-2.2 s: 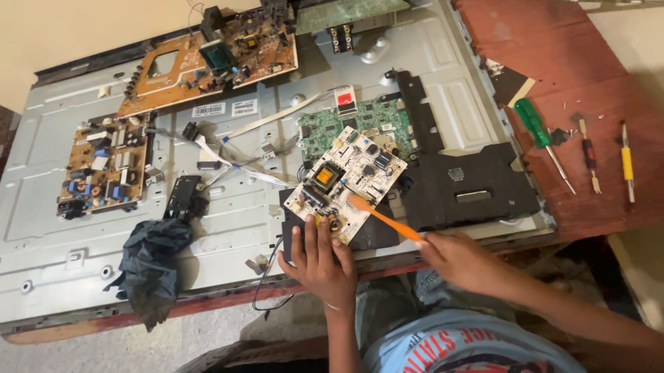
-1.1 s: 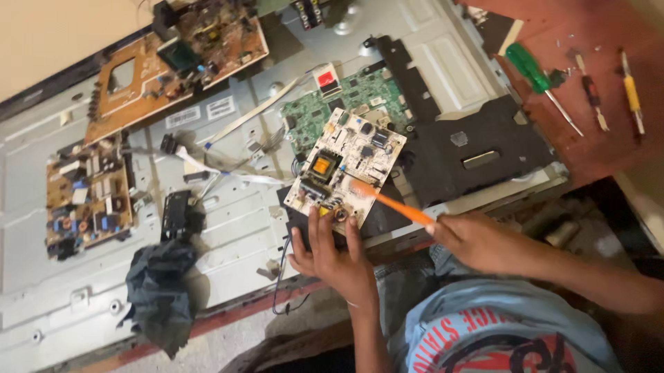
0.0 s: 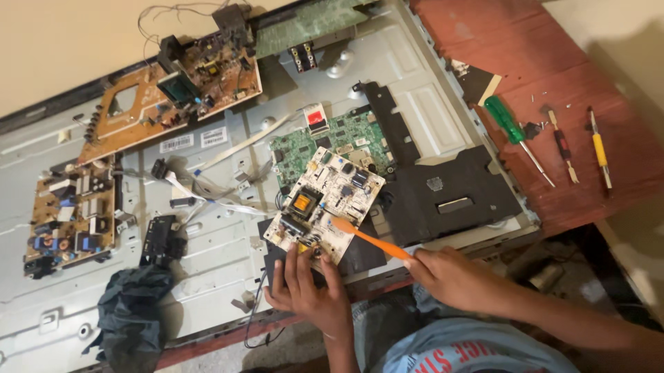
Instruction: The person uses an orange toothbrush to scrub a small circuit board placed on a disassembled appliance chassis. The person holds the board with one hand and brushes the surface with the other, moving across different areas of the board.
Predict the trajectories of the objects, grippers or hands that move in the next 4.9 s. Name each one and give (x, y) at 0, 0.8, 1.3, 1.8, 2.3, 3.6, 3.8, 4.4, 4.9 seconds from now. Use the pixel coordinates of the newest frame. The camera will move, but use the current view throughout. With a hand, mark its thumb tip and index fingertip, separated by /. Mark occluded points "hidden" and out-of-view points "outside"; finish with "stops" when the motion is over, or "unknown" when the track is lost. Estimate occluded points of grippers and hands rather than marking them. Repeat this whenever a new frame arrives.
orange toothbrush: (384, 245) (385, 257) (390, 248) (381, 254) (376, 257) (387, 284) (373, 268) (385, 278) (385, 271)
right hand: (409, 266)/(419, 271) (411, 275)/(422, 280) (415, 271)/(429, 282) (409, 275)/(422, 304) (400, 278)/(416, 306) (405, 293)/(428, 316) (401, 286)/(423, 310) (409, 292)/(432, 314) (412, 285)/(436, 307)

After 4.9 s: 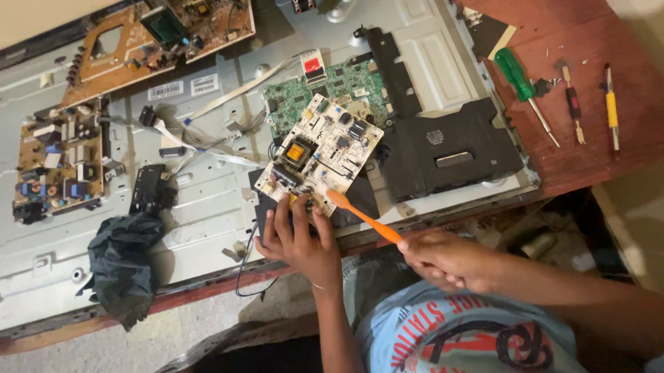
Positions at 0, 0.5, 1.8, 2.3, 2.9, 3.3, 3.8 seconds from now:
orange toothbrush: (378, 226) (373, 212) (368, 220) (380, 231) (368, 215) (369, 209) (373, 198)
right hand: (403, 241)/(425, 263) (400, 233)/(424, 255) (394, 239)/(419, 261) (401, 246)/(426, 271) (395, 238)/(414, 261) (393, 232)/(411, 254) (398, 224)/(416, 249)

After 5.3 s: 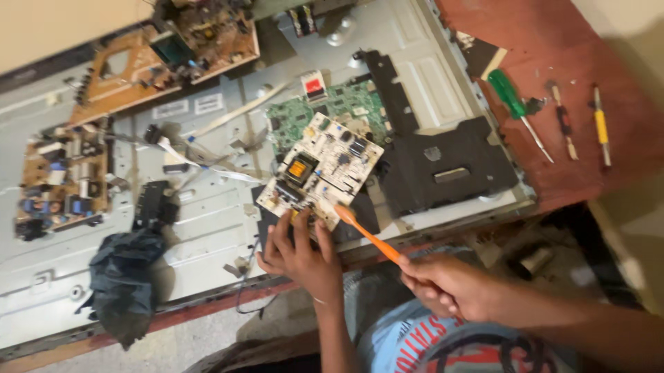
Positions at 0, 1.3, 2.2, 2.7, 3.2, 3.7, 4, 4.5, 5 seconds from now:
orange toothbrush: (381, 243) (364, 230) (370, 229) (377, 230) (379, 235) (392, 221) (386, 216) (387, 216) (377, 219)
right hand: (399, 252)/(410, 282) (392, 244)/(409, 273) (395, 236)/(411, 266) (400, 255)/(414, 267) (414, 275)/(418, 263) (427, 249)/(412, 210) (426, 247)/(413, 210) (433, 241)/(413, 213) (428, 240)/(399, 214)

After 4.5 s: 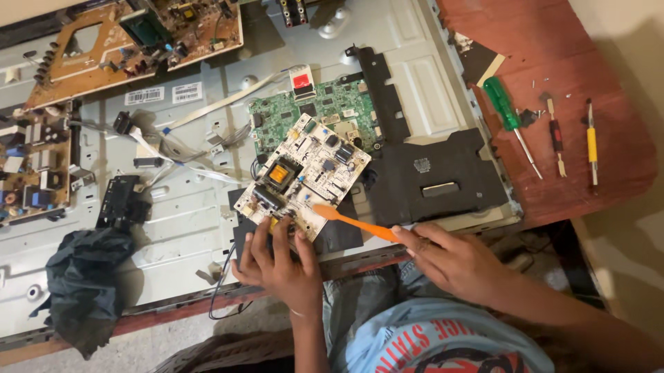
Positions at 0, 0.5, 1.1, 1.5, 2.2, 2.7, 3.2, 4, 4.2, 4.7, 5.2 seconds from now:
orange toothbrush: (370, 228) (360, 231) (367, 224) (378, 218) (379, 213) (380, 216) (372, 198) (365, 191) (360, 174) (356, 177) (369, 183)
right hand: (416, 256)/(397, 227) (411, 255)/(382, 227) (415, 245)/(388, 219) (417, 240)/(391, 214) (416, 238)/(385, 211) (435, 231)/(407, 208) (416, 198)/(385, 187) (393, 173)/(398, 168) (387, 160)/(391, 153) (389, 163)/(391, 156) (398, 166)/(399, 161)

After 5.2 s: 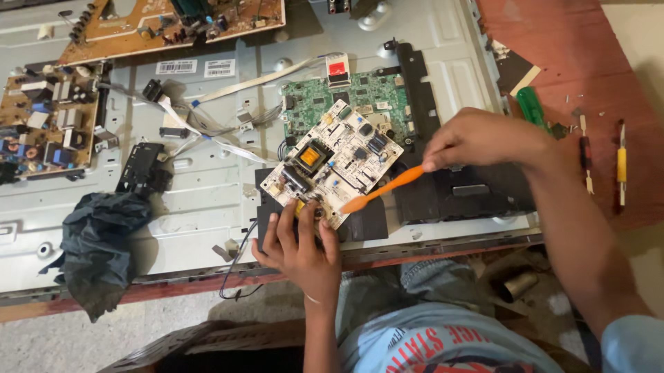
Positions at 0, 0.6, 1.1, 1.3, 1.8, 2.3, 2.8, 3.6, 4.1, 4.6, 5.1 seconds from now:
orange toothbrush: (397, 181) (396, 175) (384, 170) (399, 185) (408, 176) (405, 178) (408, 173) (409, 197) (406, 188) (391, 228) (389, 208)
right hand: (430, 167)/(430, 163) (432, 168)/(435, 164) (424, 164)/(426, 161) (423, 175)/(429, 172) (436, 174)/(440, 170) (438, 170)/(448, 170) (433, 176)/(439, 177) (440, 202)/(447, 202) (429, 202)/(442, 205) (430, 225)/(432, 228) (420, 217)/(432, 224)

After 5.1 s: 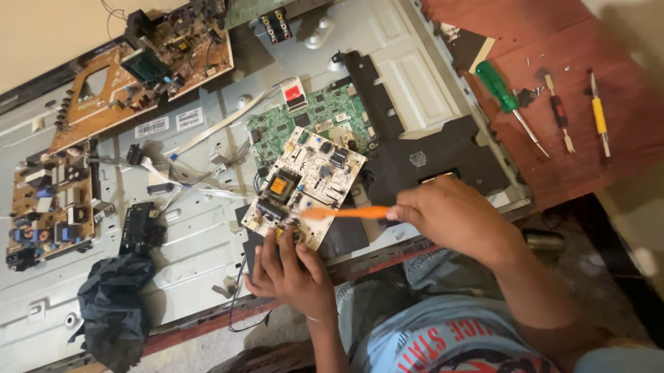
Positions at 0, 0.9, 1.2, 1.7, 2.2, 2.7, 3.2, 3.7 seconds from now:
right hand: (392, 215)/(407, 218) (400, 209)/(415, 209) (400, 211)/(417, 212) (401, 207)/(418, 210) (398, 209)/(418, 211) (398, 214)/(417, 213) (397, 213)/(412, 214) (395, 214)/(412, 215)

